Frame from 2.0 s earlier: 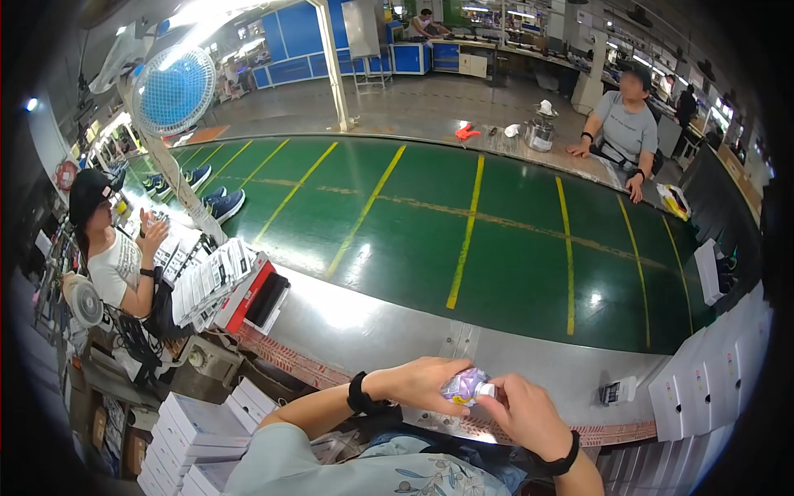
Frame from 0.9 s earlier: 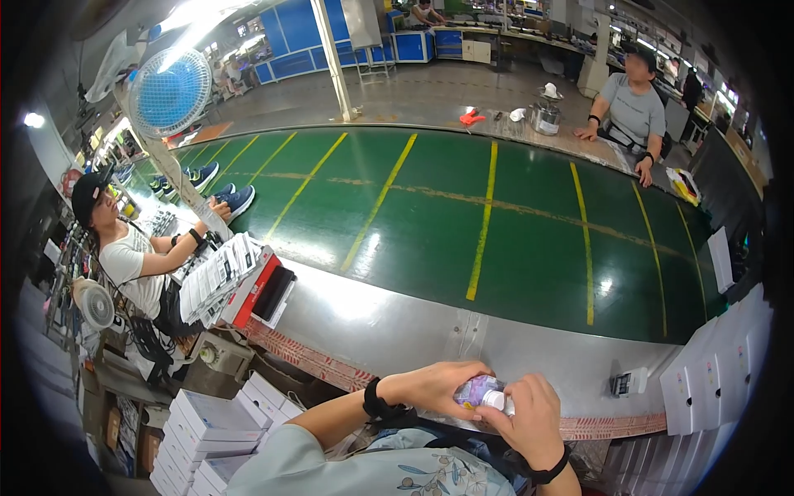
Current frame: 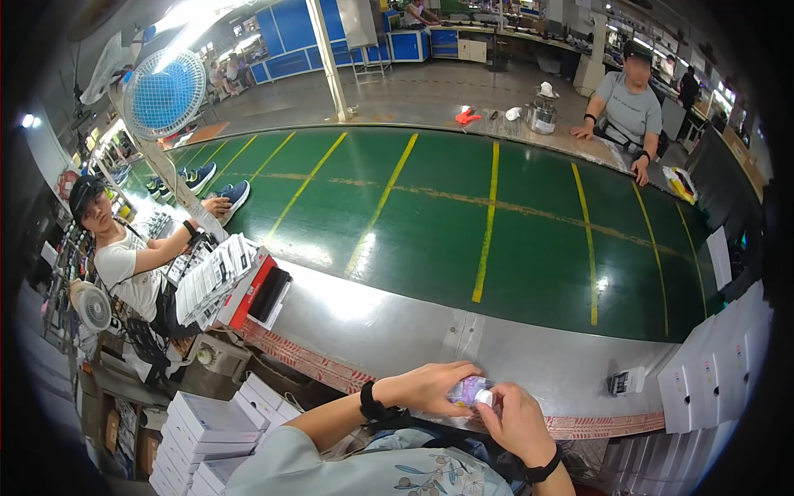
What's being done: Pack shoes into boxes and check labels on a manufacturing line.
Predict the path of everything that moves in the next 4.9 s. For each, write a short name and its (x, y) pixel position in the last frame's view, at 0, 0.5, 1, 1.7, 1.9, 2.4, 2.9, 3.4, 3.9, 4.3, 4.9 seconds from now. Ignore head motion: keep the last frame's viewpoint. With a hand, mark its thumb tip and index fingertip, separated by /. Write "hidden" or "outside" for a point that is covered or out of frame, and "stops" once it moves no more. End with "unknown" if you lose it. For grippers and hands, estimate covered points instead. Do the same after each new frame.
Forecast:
small purple drink bottle with white cap: (469, 392) (466, 382) (318, 300) (244, 291) (239, 294) (249, 295) stops
left hand: (467, 413)/(480, 376) (464, 399)/(472, 366) (341, 308)/(325, 286) (260, 294)/(243, 285) (253, 299)/(235, 292) (403, 319)/(402, 300) (534, 355)/(535, 340) (538, 353)/(529, 351) (539, 353)/(537, 339) (538, 354)/(528, 350) (538, 353)/(531, 349)
right hand: (479, 408)/(496, 390) (476, 392)/(491, 379) (508, 374)/(517, 361) (525, 374)/(527, 369) (521, 372)/(523, 368) (545, 333)/(543, 333) (545, 335)/(544, 335) (546, 331)/(540, 338) stops

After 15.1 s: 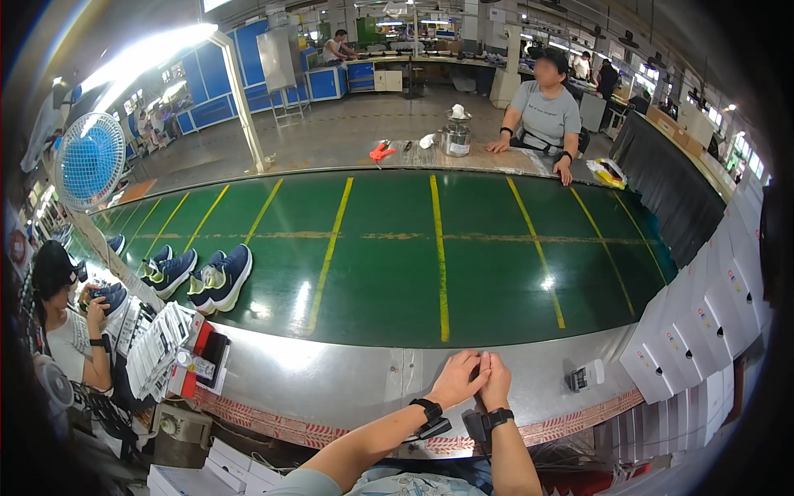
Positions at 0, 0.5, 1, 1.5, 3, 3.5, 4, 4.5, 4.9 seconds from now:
white shoebox base: hidden hidden hidden hidden (709, 215) (462, 279) (394, 301) (408, 308) (384, 327)
white GEOX shoebox lid: hidden hidden hidden hidden (728, 183) (498, 214) (396, 259) (410, 266) (377, 276)
barcode size label: (210, 277) (210, 277) (210, 277) (210, 277) (210, 277) (210, 277) (204, 274) (187, 260) (373, 307)
left hand: (487, 373)/(482, 360) (487, 373)/(482, 360) (488, 373)/(483, 359) (489, 371)/(485, 361) (470, 374)/(470, 372) (401, 350)/(403, 350) (235, 284)/(220, 281) (244, 266)/(243, 262) (345, 295)/(340, 284)

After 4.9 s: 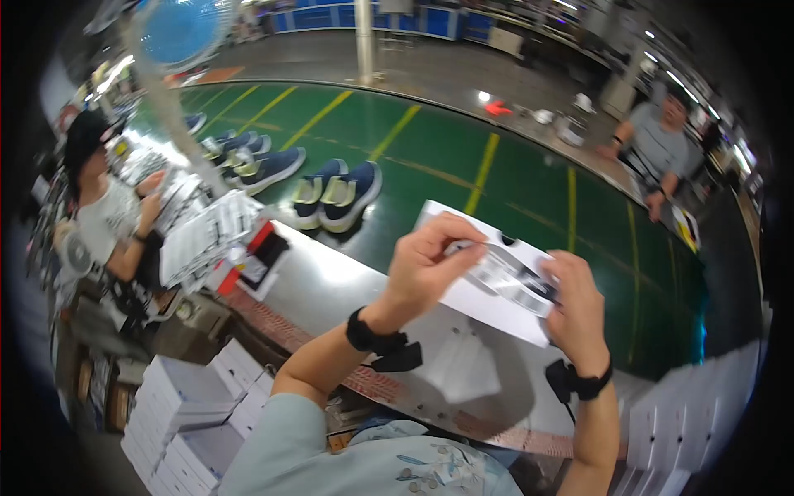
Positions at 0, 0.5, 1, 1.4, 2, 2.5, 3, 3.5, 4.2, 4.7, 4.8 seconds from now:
white shoebox base: (486, 295) (503, 294) (508, 295) (509, 296) (513, 295) (524, 285) (531, 292) (519, 329) (535, 290) (514, 235) (518, 243)
white GEOX shoebox lid: (499, 241) (494, 240) (497, 241) (505, 243) (512, 243) (515, 239) (511, 239) (521, 276) (584, 374) (540, 372) (540, 372)
barcode size label: (506, 278) (553, 284) (553, 299) (546, 300) (545, 296) (538, 290) (564, 298) (536, 338) (532, 328) (501, 278) (509, 282)
left hand: (474, 253)/(474, 239) (487, 256)/(489, 244) (459, 276)/(476, 266) (463, 277)/(480, 269) (473, 278)/(491, 270) (526, 337)/(559, 309) (480, 315)/(509, 276) (493, 245)/(477, 200) (463, 275)/(444, 254) (433, 237)/(431, 220) (421, 232)/(419, 213)
right hand: (546, 291)/(546, 265) (541, 302)/(548, 297) (533, 315)/(547, 318) (538, 316)/(552, 318) (542, 316)/(563, 297) (566, 281)/(577, 252) (580, 270)/(581, 250) (560, 319)/(580, 282) (546, 423)/(565, 420) (499, 436)/(493, 434) (511, 447)/(507, 448)

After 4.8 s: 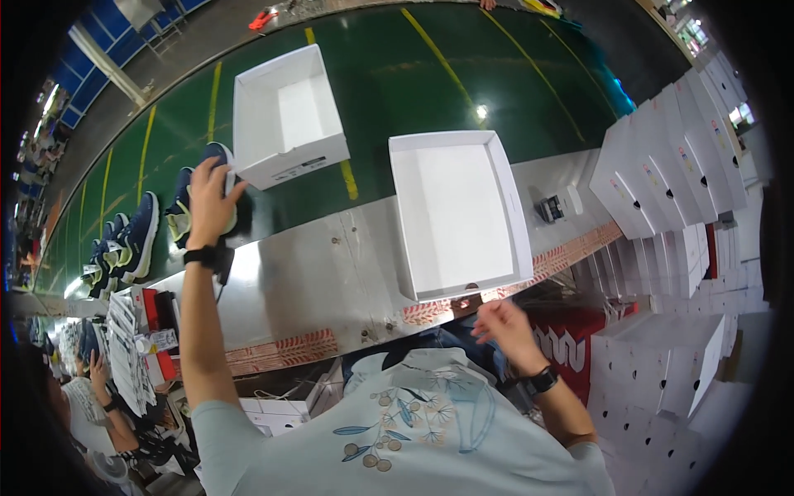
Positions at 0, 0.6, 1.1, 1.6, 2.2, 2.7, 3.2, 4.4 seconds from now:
white shoebox base: (289, 119) (289, 119) (289, 119) (289, 119) (289, 119) (289, 119) (289, 119) (349, 101)
white GEOX shoebox lid: (459, 216) (459, 216) (459, 216) (459, 216) (459, 216) (456, 212) (456, 244) (373, 186)
barcode size label: (299, 169) (299, 169) (299, 169) (299, 169) (299, 169) (299, 169) (299, 169) (367, 140)
small black and white stamp: (557, 206) (534, 182) (425, 278) (427, 269) (553, 211) stops
pair of navy sneakers: (201, 196) (205, 198) (214, 193) (221, 191) (224, 183) (222, 73) (371, 77) (368, 50)
left hand: (240, 183)/(225, 170) (222, 216)/(204, 209) (229, 213)/(211, 204) (220, 216)/(204, 198) (233, 217)/(220, 195) (220, 63)/(225, 65) (333, 31)/(349, 46) (341, 144)/(335, 139)
right hand: (487, 305)/(485, 307) (538, 191)/(546, 168) (440, 286)/(427, 269) (444, 270)/(436, 250) (555, 204)/(570, 186) (509, 263)/(523, 258) (520, 287)/(513, 275) (436, 158)/(424, 169)

